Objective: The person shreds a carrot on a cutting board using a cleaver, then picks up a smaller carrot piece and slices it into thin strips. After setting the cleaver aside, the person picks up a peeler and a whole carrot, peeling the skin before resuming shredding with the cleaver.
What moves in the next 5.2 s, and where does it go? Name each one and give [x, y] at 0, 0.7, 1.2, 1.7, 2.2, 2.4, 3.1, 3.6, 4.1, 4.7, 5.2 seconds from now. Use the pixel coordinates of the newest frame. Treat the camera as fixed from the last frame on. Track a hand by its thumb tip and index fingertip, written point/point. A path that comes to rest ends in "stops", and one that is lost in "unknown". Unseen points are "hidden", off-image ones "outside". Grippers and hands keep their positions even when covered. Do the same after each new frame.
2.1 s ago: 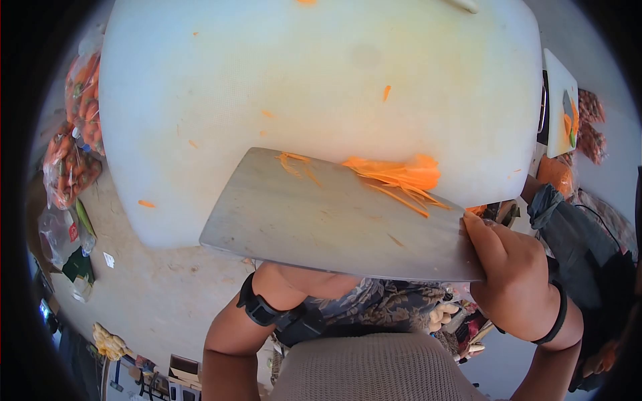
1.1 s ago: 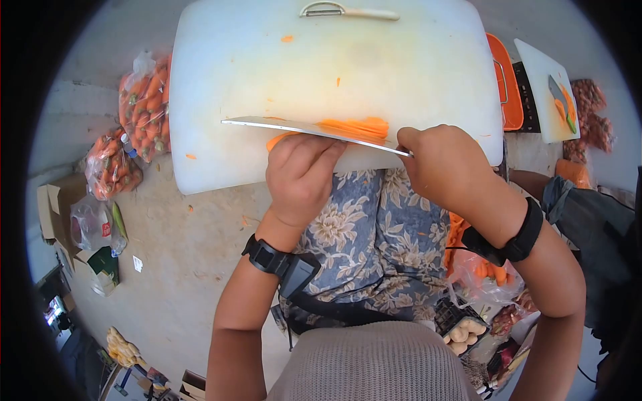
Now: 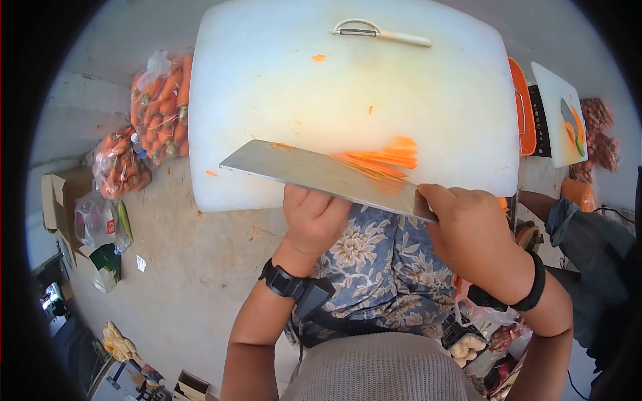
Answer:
steel cleaver: [331, 177] [357, 196] [341, 197] [322, 172] [330, 183] [338, 186] [338, 184] [322, 158] [315, 180] [331, 197] [322, 184]
left hand: [342, 192]/[350, 179] [342, 208]/[351, 200] [345, 209]/[355, 198] [348, 196]/[355, 185] [347, 199]/[355, 189] [346, 204]/[355, 195] [346, 206]/[355, 197] [349, 191]/[355, 180] [330, 202]/[339, 186] [336, 212]/[338, 196] [330, 199]/[338, 187]
right hand: [434, 216]/[433, 212] [460, 229]/[448, 200] [445, 222]/[450, 214] [418, 200]/[421, 193] [444, 225]/[432, 207] [449, 230]/[443, 213] [445, 219]/[449, 214] [429, 198]/[417, 182] [436, 219]/[430, 203] [445, 217]/[445, 209] [426, 200]/[430, 195]

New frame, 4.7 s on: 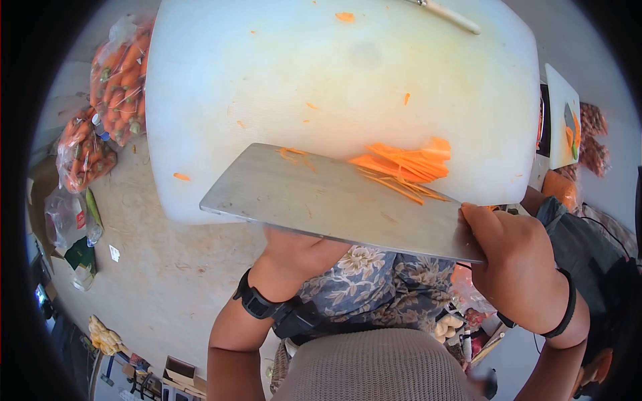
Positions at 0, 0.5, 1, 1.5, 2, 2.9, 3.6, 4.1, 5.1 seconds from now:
steel cleaver: [341, 203] [330, 187] [329, 144] [336, 183] [332, 198] [381, 101] [398, 151] [506, 111] [512, 102]
peeled carrot piece: hidden hidden hidden hidden hidden [374, 171] [348, 188] [275, 117] [255, 122]
stack of thin carrot slices: [405, 162] [405, 162] [405, 162] [405, 162] [405, 162] [405, 162] [405, 162] [405, 162] [426, 155]
left hand: [346, 222]/[352, 205] [341, 208]/[355, 197] [354, 197]/[366, 183] [343, 207]/[356, 197] [346, 218]/[358, 209] [353, 190]/[372, 179] [318, 210]/[335, 197] [252, 114]/[248, 92] [452, 182]/[451, 154]
right hand: [475, 240]/[480, 235] [457, 219]/[465, 215] [447, 207]/[441, 192] [470, 239]/[462, 216] [465, 235]/[472, 235] [462, 190]/[469, 182] [467, 201]/[471, 196] [517, 174]/[517, 174] [516, 167]/[515, 162]

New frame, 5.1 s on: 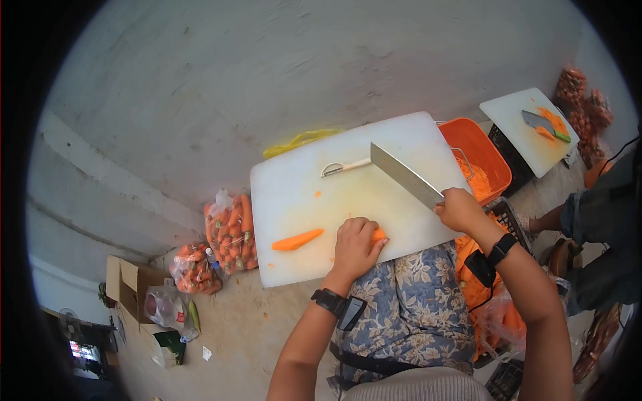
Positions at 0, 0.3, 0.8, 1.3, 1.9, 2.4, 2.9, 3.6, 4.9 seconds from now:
steel cleaver: [407, 178] [406, 179] [406, 179] [407, 179] [407, 180] [361, 234] [369, 257] stops
stack of thin carrot slices: [371, 235] [371, 235] [363, 241] [366, 239] [368, 241] [354, 243] [364, 242] stops
left hand: [384, 239]/[376, 227] [383, 240]/[375, 228] [362, 249]/[351, 231] [361, 250]/[359, 237] [361, 249]/[361, 231] [355, 255]/[357, 243] [359, 261]/[359, 251] stops
right hand: [438, 208]/[444, 206] [437, 209]/[443, 207] [438, 209]/[444, 207] [438, 208]/[445, 205] [437, 211]/[446, 210] [419, 246]/[413, 235] [431, 257]/[411, 234] [421, 246]/[409, 236] [424, 240]/[413, 232]

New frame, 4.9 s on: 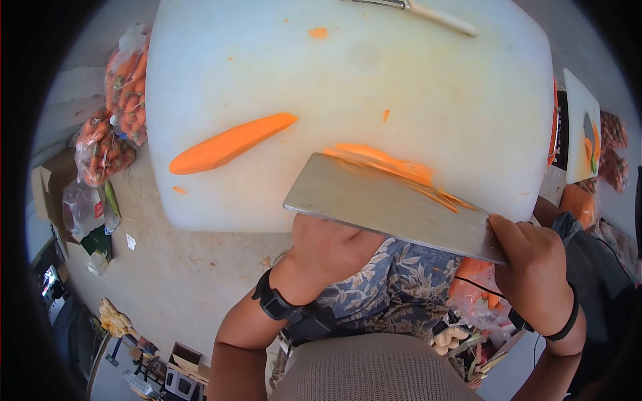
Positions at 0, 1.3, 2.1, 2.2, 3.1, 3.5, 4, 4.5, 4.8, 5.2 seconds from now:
steel cleaver: [391, 206] [358, 192] [350, 200] [371, 208] [375, 209] [352, 198] [349, 194] [346, 188] [368, 204] [344, 171]
left hand: [381, 216]/[389, 201] [370, 213]/[385, 201] [377, 216]/[389, 203] [378, 214]/[388, 198] [376, 211]/[388, 204] [371, 213]/[385, 203] [368, 205]/[385, 201] [367, 204]/[387, 197] [366, 209]/[384, 199] [375, 207]/[387, 198]
right hand: [501, 246]/[496, 227] [478, 246]/[481, 242] [474, 244]/[477, 239] [488, 255]/[492, 249] [492, 250]/[495, 247] [470, 239]/[479, 236] [462, 225]/[471, 221] [460, 224]/[466, 219] [485, 242]/[490, 241] [467, 219]/[468, 214]

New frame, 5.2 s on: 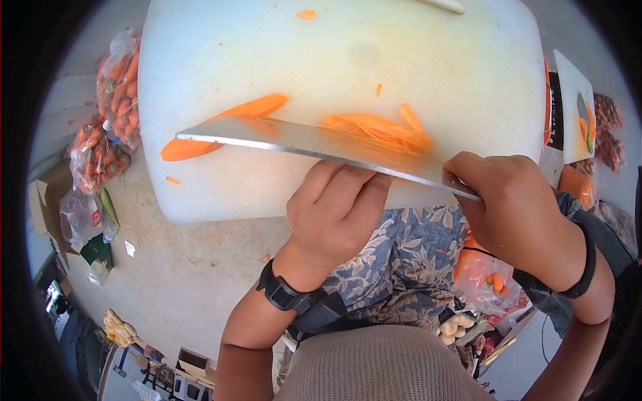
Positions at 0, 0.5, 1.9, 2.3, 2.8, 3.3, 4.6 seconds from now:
steel cleaver: [336, 148] [366, 186] [360, 170] [361, 161] [361, 168] [375, 181] [354, 133]
left hand: [370, 184]/[382, 173] [372, 189]/[379, 179] [366, 182]/[376, 168] [367, 180]/[378, 167] [363, 178]/[378, 166] [360, 193]/[371, 179] [367, 180]/[374, 166]
right hand: [466, 191]/[467, 184] [494, 210]/[500, 207] [488, 212]/[488, 206] [478, 197]/[476, 187] [505, 217]/[498, 213] [501, 217]/[500, 212] [460, 192]/[459, 179]

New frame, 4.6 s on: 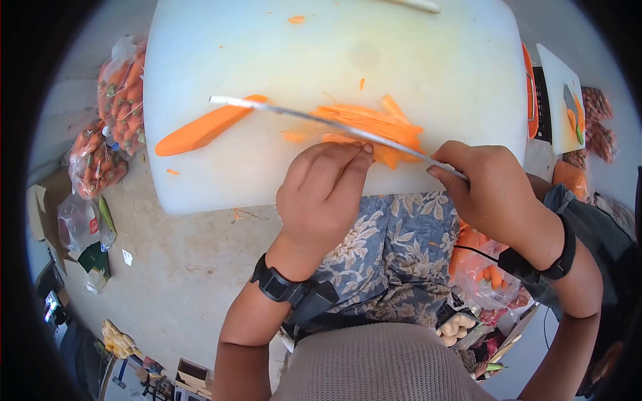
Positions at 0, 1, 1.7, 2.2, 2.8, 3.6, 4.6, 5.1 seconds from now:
steel cleaver: [341, 126] [333, 132] [357, 97] [348, 122] [342, 139] [334, 125] [332, 128] [315, 104]
stack of thin carrot slices: [371, 128] [370, 129] [362, 134] [369, 126] [371, 126] [365, 129] [391, 136] [390, 141]
left hand: [354, 168]/[360, 154] [355, 169]/[361, 160] [355, 162]/[361, 149] [349, 168]/[358, 149] [349, 174]/[354, 154] [343, 177]/[352, 161] [339, 154]/[341, 150] [322, 163]/[328, 149]
right hand: [445, 177]/[443, 163] [450, 188]/[449, 170] [438, 169]/[450, 167] [449, 188]/[452, 181] [446, 205]/[448, 193] [427, 187]/[442, 180] [414, 188]/[423, 182] [380, 172]/[396, 161]

